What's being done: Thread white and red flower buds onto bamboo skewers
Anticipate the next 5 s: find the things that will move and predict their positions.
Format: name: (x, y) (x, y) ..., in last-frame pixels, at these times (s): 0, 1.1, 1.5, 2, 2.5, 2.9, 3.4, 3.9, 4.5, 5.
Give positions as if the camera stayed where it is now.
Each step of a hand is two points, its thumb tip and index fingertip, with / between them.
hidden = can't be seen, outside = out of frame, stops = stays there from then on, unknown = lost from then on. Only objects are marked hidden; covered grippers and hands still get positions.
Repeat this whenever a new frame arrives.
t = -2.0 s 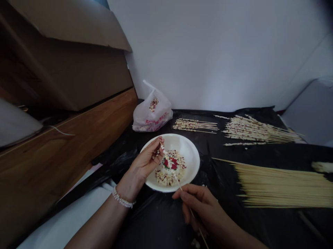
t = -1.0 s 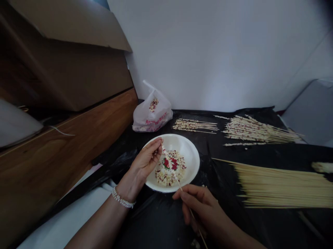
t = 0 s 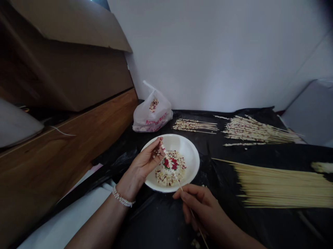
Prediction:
left hand: (162, 146)/(160, 136) (166, 144)/(164, 139) (164, 151)/(163, 138) (155, 143)/(157, 141) (164, 148)/(162, 137) (163, 147)/(162, 139) (160, 143)/(160, 138) (160, 144)/(160, 138) (161, 142)/(160, 138) (166, 148)/(164, 138)

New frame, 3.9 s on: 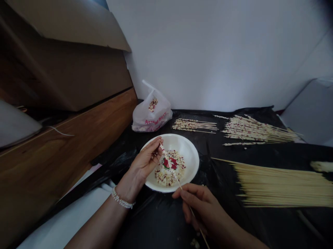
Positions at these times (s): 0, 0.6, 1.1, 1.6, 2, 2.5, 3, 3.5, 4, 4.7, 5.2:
bamboo skewer threaded with white and red buds: (181, 187) (182, 187) (183, 187) (183, 187) (181, 187) (187, 182) (200, 157) (199, 124) (191, 121) hidden hidden
left hand: (159, 144)/(159, 138) (161, 142)/(159, 138) (166, 148)/(163, 138) (163, 149)/(160, 138) (162, 150)/(162, 138) (162, 156)/(162, 139) (159, 149)/(162, 140) (159, 148)/(162, 138) (161, 150)/(163, 141) (162, 150)/(165, 140) (162, 155)/(165, 139)
right hand: (177, 190)/(173, 199) (177, 189)/(173, 199) (177, 189)/(173, 197) (177, 188)/(173, 197) (177, 189)/(172, 198) (182, 180)/(177, 189) (197, 165)/(192, 162) (204, 135)/(204, 130) (199, 129)/(199, 124) (225, 158)/(222, 158) (221, 151)/(214, 151)

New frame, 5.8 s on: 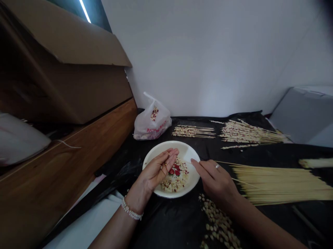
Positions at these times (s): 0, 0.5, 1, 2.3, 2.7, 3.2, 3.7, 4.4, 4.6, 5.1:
thin bamboo skewer: (214, 172) (193, 186) (193, 191) (192, 190) (193, 191) (193, 191) (195, 192) (194, 193) (197, 193) (189, 179)
handful of small flower buds: (163, 165) (164, 167) (168, 169) (169, 170) (169, 171) (170, 169) (170, 169) (170, 171) (173, 176) (168, 169)
left hand: (168, 155)/(172, 148) (170, 156)/(170, 149) (174, 160)/(175, 153) (177, 160)/(177, 154) (177, 158)/(178, 156) (177, 159)/(178, 155) (177, 160)/(178, 156) (178, 162)/(180, 158) (182, 166)/(183, 162) (174, 158)/(176, 155)
right hand: (204, 171)/(189, 162) (187, 180)/(184, 187) (185, 179)/(183, 183) (184, 178)/(184, 181) (184, 180)/(183, 182) (184, 181)/(184, 183) (185, 183)/(184, 183) (184, 183)/(184, 183) (184, 181)/(186, 181) (184, 181)/(186, 189)

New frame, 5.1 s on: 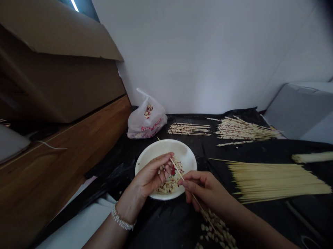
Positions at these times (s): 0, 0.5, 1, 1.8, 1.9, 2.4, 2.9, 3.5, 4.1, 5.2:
thin bamboo skewer: (184, 180) (185, 176) (183, 181) (177, 194) (177, 194) (177, 193) (177, 194) (177, 194) (181, 192) (181, 190)
handful of small flower buds: (162, 169) (163, 168) (156, 166) (156, 166) (156, 165) (156, 165) (155, 165) (156, 165) (155, 165) (154, 162)
left hand: (169, 157)/(171, 154) (167, 156)/(171, 151) (162, 158)/(162, 148) (161, 157)/(161, 148) (160, 155)/(162, 148) (161, 153)/(161, 146) (160, 153)/(162, 147) (160, 153)/(162, 147) (160, 152)/(162, 148) (157, 150)/(159, 146)
right hand: (178, 182)/(180, 190) (180, 176)/(183, 184) (178, 183)/(179, 187) (174, 201)/(176, 207) (175, 201)/(176, 207) (175, 202)/(178, 208) (175, 203)/(175, 205) (176, 206)/(175, 206) (179, 195)/(176, 201) (175, 190)/(174, 200)

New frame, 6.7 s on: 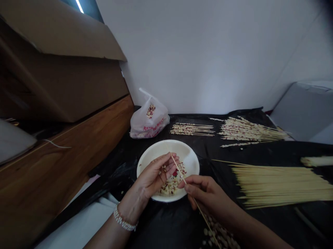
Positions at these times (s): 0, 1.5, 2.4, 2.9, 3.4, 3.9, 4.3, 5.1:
thin bamboo skewer: (190, 192) (186, 198) (181, 196) stops
handful of small flower buds: (164, 168) (155, 163) stops
left hand: (170, 156)/(173, 154) (159, 151)/(161, 147) (157, 152)/(159, 146) (159, 153)/(160, 146) stops
right hand: (181, 184)/(180, 193) (180, 195)/(178, 203) (178, 200)/(176, 210) (177, 201)/(176, 211) (178, 200)/(176, 211) (176, 197)/(175, 208) stops

